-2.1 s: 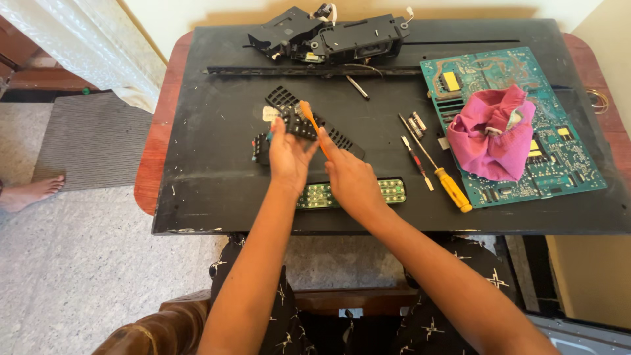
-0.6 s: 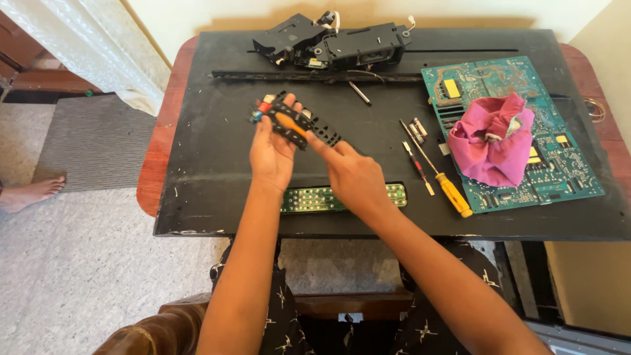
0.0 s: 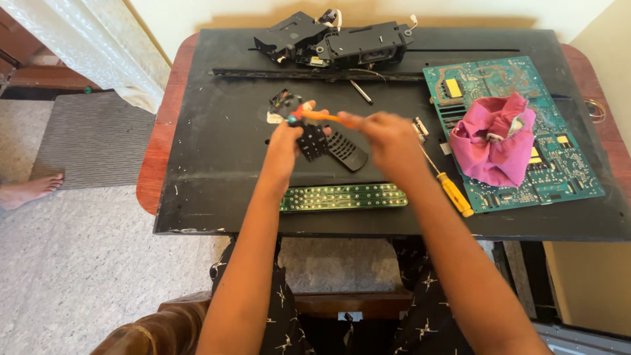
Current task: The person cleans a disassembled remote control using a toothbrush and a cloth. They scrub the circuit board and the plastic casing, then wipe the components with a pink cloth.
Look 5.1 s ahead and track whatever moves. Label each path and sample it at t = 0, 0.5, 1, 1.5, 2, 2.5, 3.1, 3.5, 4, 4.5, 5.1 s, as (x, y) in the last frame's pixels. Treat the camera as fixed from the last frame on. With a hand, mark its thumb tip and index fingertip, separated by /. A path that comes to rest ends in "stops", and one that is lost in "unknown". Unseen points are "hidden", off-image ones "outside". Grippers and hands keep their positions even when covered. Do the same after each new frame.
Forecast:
orange toothbrush: (337, 118) (354, 124) (351, 119) (355, 122) (342, 130) (335, 122) (350, 114) (345, 118) (337, 121) (338, 123) (347, 120)
black rubber keypad with coloured buttons: (300, 122) (312, 134) (319, 113) (319, 121) (324, 127) (311, 123) (320, 118) (318, 118) (325, 125) (313, 127) (317, 127)
left hand: (298, 129)/(310, 102) (313, 142)/(324, 112) (323, 126)/(330, 115) (319, 142)/(327, 108) (326, 140)/(332, 111) (314, 125)/(314, 97) (323, 128)/(328, 109) (322, 137)/(320, 101) (329, 134)/(321, 110) (318, 125)/(318, 108) (320, 130)/(320, 111)
right hand: (369, 131)/(341, 114) (376, 129)/(356, 119) (377, 131)/(356, 113) (378, 127)/(357, 115) (372, 132)/(345, 124) (362, 133)/(341, 117) (378, 125)/(355, 108) (371, 127)/(350, 112) (362, 132)/(342, 114) (366, 134)/(345, 118) (373, 127)/(352, 114)

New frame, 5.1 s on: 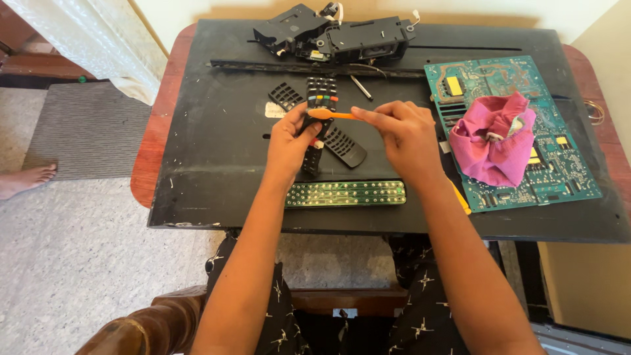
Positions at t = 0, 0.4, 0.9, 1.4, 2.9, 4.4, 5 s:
orange toothbrush: (349, 116) (347, 113) (352, 115) (341, 122) (337, 119) (376, 99) (335, 131)
black rubber keypad with coloured buttons: (317, 122) (304, 129) (317, 134) (322, 138) (323, 133) (268, 116) (232, 148)
left hand: (320, 126)/(321, 106) (310, 125)/(308, 103) (323, 126)/(330, 109) (327, 129)/(334, 119) (331, 123)/(336, 120) (232, 100)/(244, 83) (196, 131)/(209, 125)
right hand: (375, 124)/(354, 110) (376, 128)/(352, 108) (379, 124)/(357, 109) (373, 129)/(348, 114) (367, 130)/(345, 112) (371, 117)/(381, 96) (332, 158)/(340, 128)

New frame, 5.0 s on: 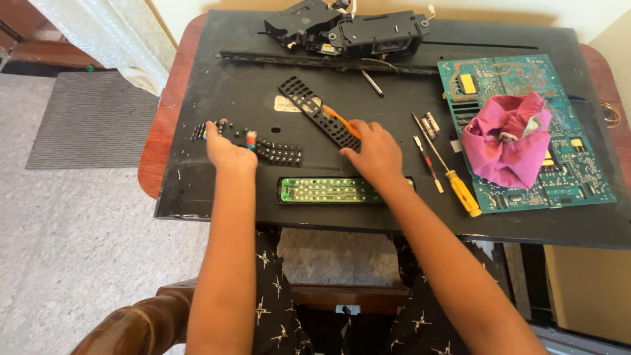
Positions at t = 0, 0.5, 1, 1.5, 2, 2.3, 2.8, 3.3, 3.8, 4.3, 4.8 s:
orange toothbrush: (347, 126) (353, 123) (342, 131) (340, 114) (326, 132) (340, 114) (317, 143) (320, 152) (340, 130) (352, 113) (355, 123)
black perforated remote front casing: (322, 115) (323, 113) (302, 83) (278, 89) (280, 95) (316, 105) (291, 109) (275, 102) (302, 106) (315, 105) (322, 106)
left hand: (208, 122)/(221, 116) (218, 109)/(188, 113) (284, 100)/(312, 80) (270, 98)/(278, 84) (255, 96)/(284, 75) (290, 102)/(323, 91) (269, 104)/(303, 92) (251, 99)/(284, 83) (276, 100)/(305, 86) (290, 99)/(322, 92) (301, 100)/(333, 98)
right hand: (342, 153)/(352, 123) (341, 144)/(353, 115) (342, 140)/(328, 125) (340, 137)/(337, 122) (338, 155)/(328, 125) (349, 142)/(343, 109) (333, 162)/(318, 134) (341, 170)/(321, 145) (369, 150)/(343, 122) (383, 137)/(364, 113) (377, 144)/(362, 123)

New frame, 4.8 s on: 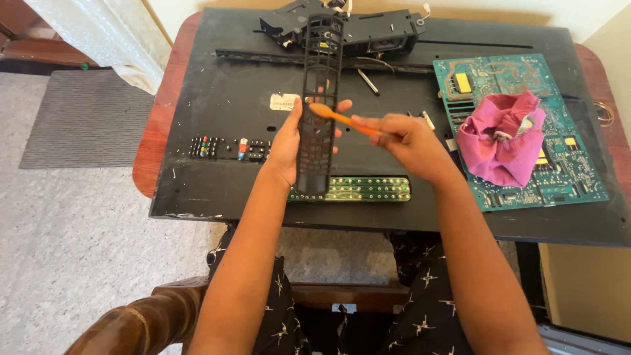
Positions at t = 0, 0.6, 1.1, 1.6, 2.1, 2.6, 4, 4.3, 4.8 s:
orange toothbrush: (351, 122) (349, 150) (345, 166) (334, 181) (348, 162) (357, 156) (340, 141) (351, 128) (354, 120)
black perforated remote front casing: (318, 105) (301, 98) (294, 99) (300, 100) (299, 99) (295, 97) (314, 100) (328, 106) (321, 102)
left hand: (297, 99)/(329, 97) (278, 93)/(307, 79) (270, 94)/(303, 82) (273, 95)/(300, 81) (274, 95)/(304, 81) (271, 92)/(310, 81) (289, 95)/(319, 80) (303, 101)/(334, 91) (299, 101)/(332, 95)
right hand: (374, 143)/(358, 121) (372, 162)/(351, 147) (370, 175)/(347, 161) (364, 185)/(342, 176) (371, 171)/(351, 158) (378, 164)/(359, 152) (368, 156)/(348, 137) (376, 145)/(360, 121) (380, 135)/(362, 119)

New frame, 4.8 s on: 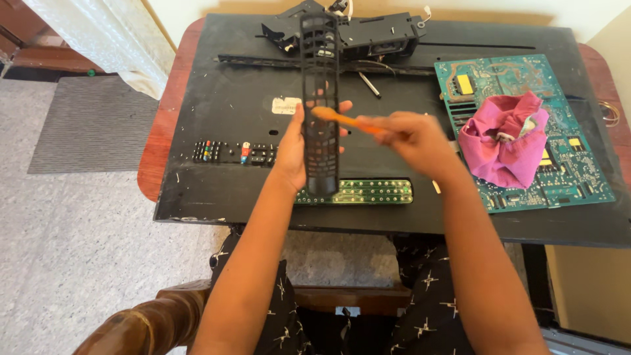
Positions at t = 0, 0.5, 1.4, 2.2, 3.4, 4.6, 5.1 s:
orange toothbrush: (353, 122) (361, 106) (313, 131) (314, 126) (331, 132) (327, 117) (326, 121)
black perforated remote front casing: (320, 105) (325, 109) (309, 137) (304, 122) (303, 128) (313, 135) (314, 138)
left hand: (298, 103)/(331, 98) (301, 107)/(332, 105) (283, 105)/(319, 105) (279, 102)/(305, 92) (277, 99)/(307, 92) (288, 101)/(322, 103) (292, 104)/(325, 106)
right hand: (379, 137)/(361, 121) (384, 127)/(373, 100) (327, 161)/(319, 128) (334, 160)/(322, 126) (345, 167)/(338, 132) (340, 153)/(335, 116) (340, 159)/(335, 122)

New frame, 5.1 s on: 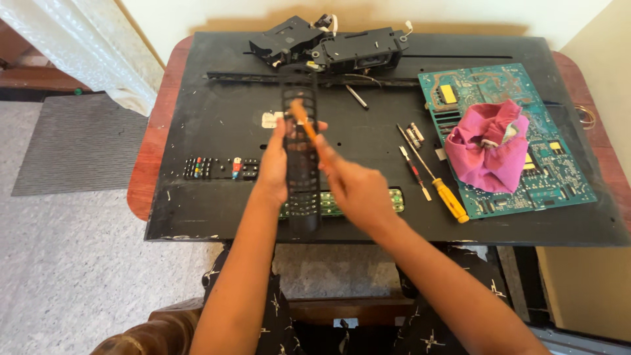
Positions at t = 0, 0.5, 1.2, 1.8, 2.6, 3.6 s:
orange toothbrush: (313, 134) (329, 118) (301, 141) (308, 145) (346, 117) (346, 122)
black perforated remote front casing: (302, 150) (317, 156) (297, 144) (302, 153) (316, 166) (314, 167)
left hand: (278, 118)/(311, 119) (299, 123)/(330, 131) (280, 119)/(312, 118) (272, 120)/(302, 116) (299, 124)/(333, 130) (296, 124)/(323, 115)
right hand: (327, 170)/(321, 134) (344, 155)/(339, 116) (324, 172)/(310, 139) (329, 168)/(313, 144) (369, 140)/(352, 112) (377, 146)/(355, 120)

